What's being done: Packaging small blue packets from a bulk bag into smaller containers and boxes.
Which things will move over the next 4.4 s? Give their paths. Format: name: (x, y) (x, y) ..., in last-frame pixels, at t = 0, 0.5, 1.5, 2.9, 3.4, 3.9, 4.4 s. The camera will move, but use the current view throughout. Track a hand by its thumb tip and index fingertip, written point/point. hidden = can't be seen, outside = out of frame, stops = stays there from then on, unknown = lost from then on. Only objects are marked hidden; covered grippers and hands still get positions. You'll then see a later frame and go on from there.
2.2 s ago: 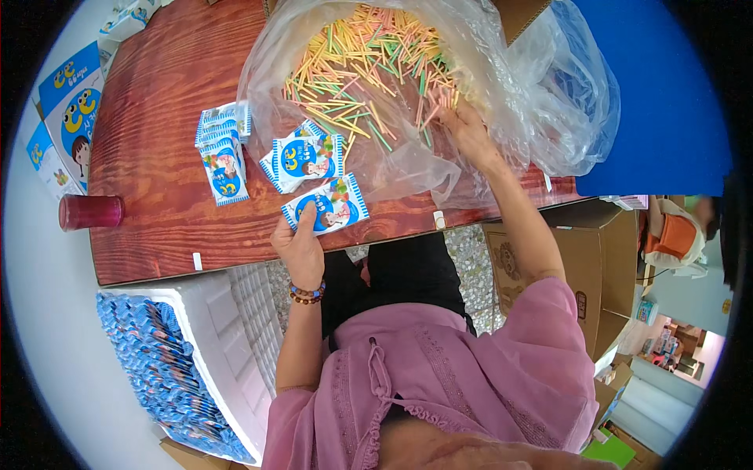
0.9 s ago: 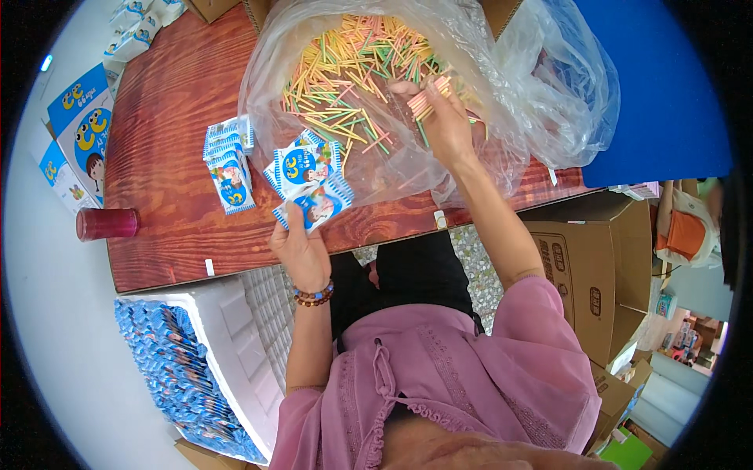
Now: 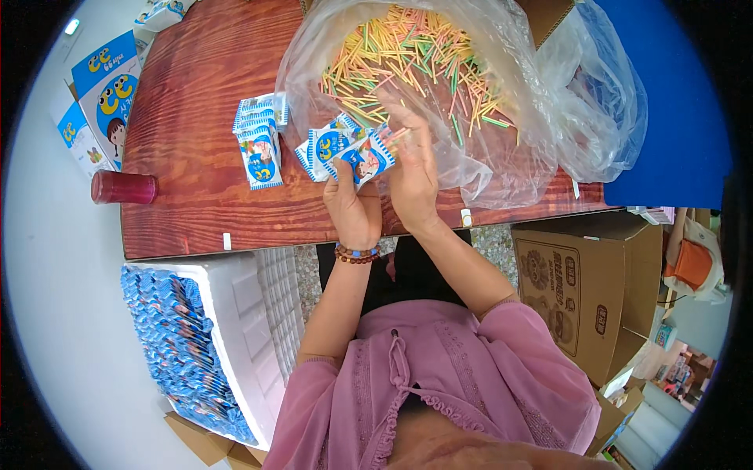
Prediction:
blue and white candy packet: (362, 161) (349, 164) (331, 172) (269, 169) stops
blue and white candy packet: (334, 143) (334, 143) (334, 143) (334, 143) (330, 153) (337, 173) (360, 179)
left hand: (338, 160)/(351, 148) (315, 175)/(332, 156) (309, 177)/(326, 156) (291, 183)/(247, 168) (281, 186)/(243, 166) (332, 166)/(332, 159) (346, 179)/(345, 170)
right hand: (399, 135)/(385, 109) (418, 133)/(413, 128) (360, 148)/(351, 137) (270, 143)/(276, 135) (365, 158)/(379, 147) (373, 160)/(373, 157) (378, 166)/(375, 165)

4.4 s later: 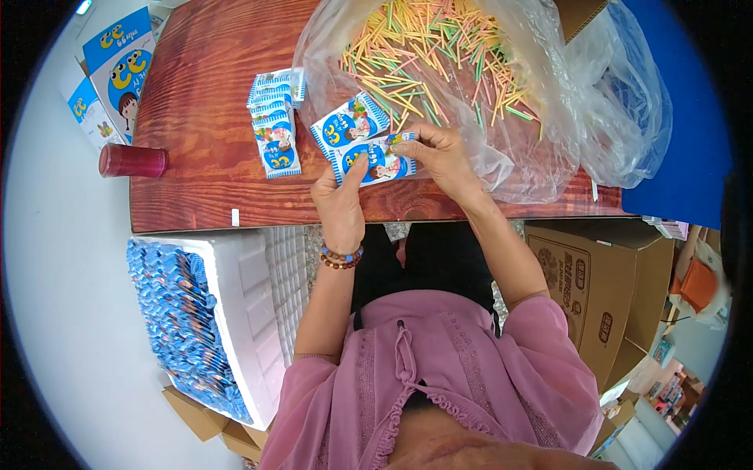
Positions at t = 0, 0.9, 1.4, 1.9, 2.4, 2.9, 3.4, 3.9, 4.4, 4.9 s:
blue and white candy packet: (376, 161) (369, 166) (374, 170) (374, 183) stops
bunch of colorful candy sticks: hidden hidden hidden hidden hidden hidden hidden (492, 55) (466, 80) (481, 66)
left hand: (362, 160)/(362, 151) (339, 160)/(349, 157) (343, 166)/(356, 164) (344, 177)/(357, 173) stops
right hand: (396, 149)/(393, 148) (418, 152)/(413, 145) (449, 116)/(442, 120) (503, 59)/(494, 50) (518, 88)/(502, 68) (515, 82)/(510, 72) (513, 78)/(510, 69) (484, 60)/(477, 59) (458, 83)/(457, 63) (469, 65)/(462, 62)

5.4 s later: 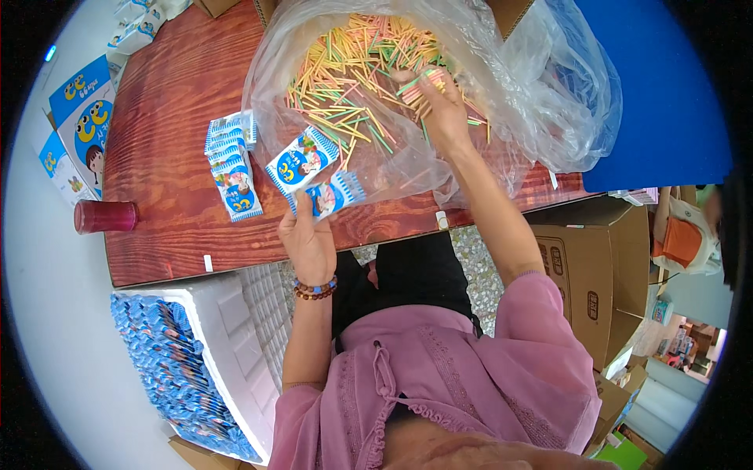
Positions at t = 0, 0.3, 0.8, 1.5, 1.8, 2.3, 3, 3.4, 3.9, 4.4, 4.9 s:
blue and white candy packet: (328, 196) (340, 148) (338, 149) (339, 150) (339, 152) (329, 142) (340, 131) (341, 155) (278, 185) (240, 192) (240, 198)
bunch of colorful candy sticks: (422, 88) (409, 107) (395, 115) (381, 127) (381, 126) (349, 120) hidden hidden hidden hidden hidden
left hand: (300, 194)/(311, 186) (313, 154)/(320, 148) (313, 156)/(320, 149) (312, 155)/(323, 147) (312, 156)/(322, 145) (307, 149)/(318, 138) (316, 150)/(328, 130) (339, 166)/(333, 147) (291, 196)/(283, 180) (261, 211)/(225, 198) (255, 209)/(216, 201)
right hand: (418, 80)/(405, 73) (419, 87)/(392, 75) (406, 95)/(385, 76) (389, 118)/(377, 101) (389, 117)/(384, 109) (363, 102)/(333, 87) (350, 135)/(347, 117) (355, 148)/(348, 141) (296, 161)/(300, 161) (261, 155)/(272, 152) (314, 153)/(308, 127)

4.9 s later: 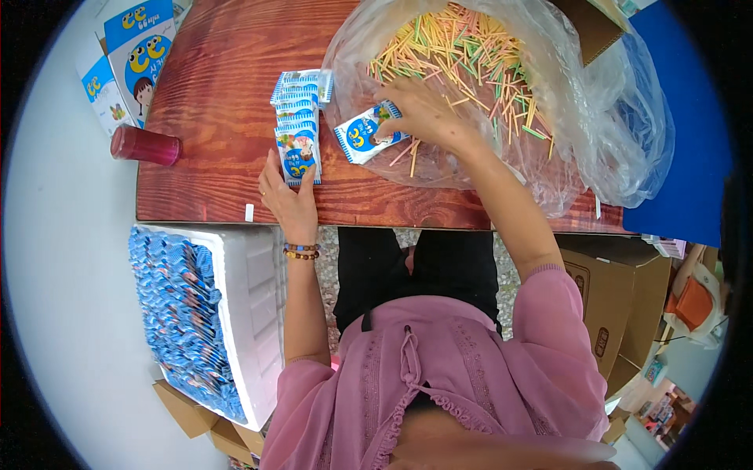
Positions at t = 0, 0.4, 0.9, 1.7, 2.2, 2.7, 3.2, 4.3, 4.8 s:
blue and white candy packet: (368, 130) (371, 126) (377, 123) (368, 113) (379, 146) (379, 151) (395, 161) (415, 197) (418, 197)
left hand: (311, 168)/(271, 151) (307, 167)/(270, 152) (360, 125)/(340, 98) (360, 112)/(358, 105) (369, 140)/(369, 132) (359, 144)/(367, 140) (367, 152)/(380, 145) (391, 191)/(397, 187) (397, 191)/(403, 189)
right hand: (384, 127)/(383, 100) (381, 112)/(388, 103) (385, 102)/(386, 98) (395, 104)/(392, 104) (408, 135)/(405, 132) (436, 135)/(431, 133) (423, 176)/(409, 158) (393, 86)/(417, 60) (409, 73)/(414, 75)

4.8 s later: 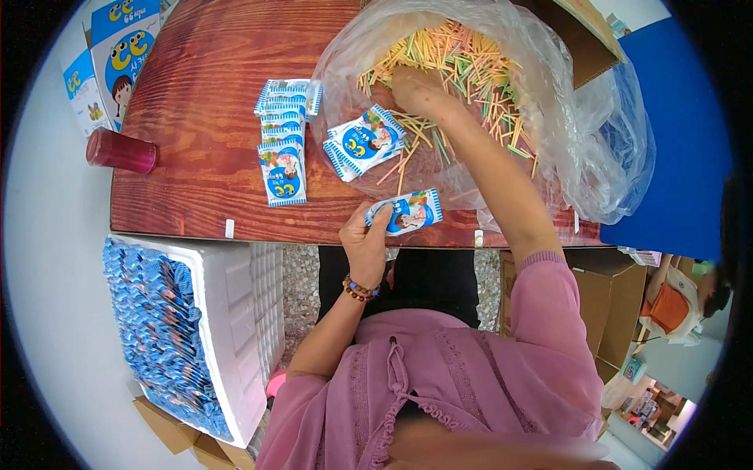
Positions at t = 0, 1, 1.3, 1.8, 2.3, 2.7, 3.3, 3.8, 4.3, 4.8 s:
blue and white candy packet: (404, 214) (405, 212) (404, 211) (384, 183) (395, 162) (395, 162) (379, 158) (375, 152) (335, 172) (285, 183)
bunch of colorful candy sticks: hidden (417, 91) (414, 93) (460, 99) (468, 137) (454, 140) hidden hidden hidden hidden
left hand: (385, 209)/(391, 207) (385, 206)/(388, 207) (384, 206)/(388, 205) (357, 180)/(371, 172) (366, 158)/(377, 149) (363, 157)/(376, 146) (351, 160)/(367, 140) (349, 158)/(364, 137) (316, 187)/(318, 169) (304, 198)/(267, 180)
right hand: (399, 87)/(402, 89) (407, 96)/(405, 91) (408, 100)/(405, 88) (455, 92)/(444, 88) (476, 131)/(466, 111) (446, 139)/(435, 125) (406, 139)/(381, 119) (438, 119)/(400, 102) (344, 171)/(341, 165) (303, 161)/(310, 142)

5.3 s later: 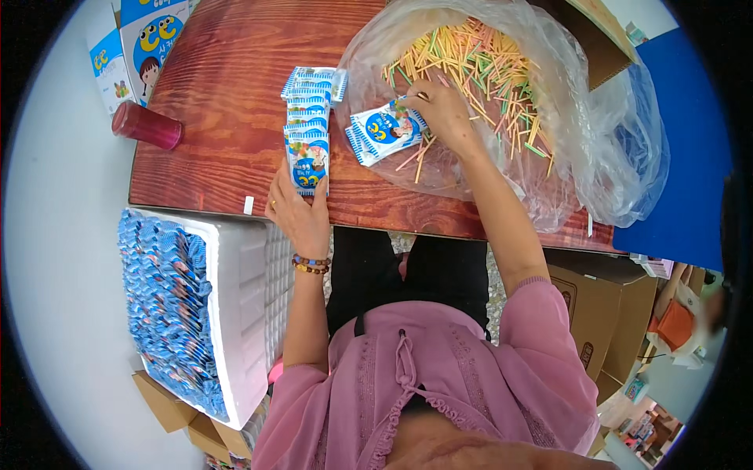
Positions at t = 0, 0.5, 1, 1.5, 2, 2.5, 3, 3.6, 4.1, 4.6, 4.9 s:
blue and white candy packet: (388, 126) (389, 124) (395, 114) (397, 116) (401, 111) (414, 132) (405, 148) (412, 156) (404, 193) stops
left hand: (323, 179)/(284, 160) (370, 159)/(349, 137) (367, 137)/(354, 124) (393, 146)/(382, 137) (398, 150)/(385, 129) (399, 128)/(398, 116) (385, 144)/(386, 138) (376, 145)/(390, 144) (376, 187)/(384, 189) (377, 192)/(384, 192) (378, 194)/(384, 193)
right hand: (406, 105)/(413, 102) (403, 106)/(406, 88) (415, 92)/(411, 87) (435, 83)/(431, 87) (420, 107)/(424, 105) (435, 125)/(430, 119) (423, 143)/(420, 144) (425, 177)/(422, 169) (490, 89)/(489, 87) (526, 47)/(515, 29) (519, 52)/(504, 33)

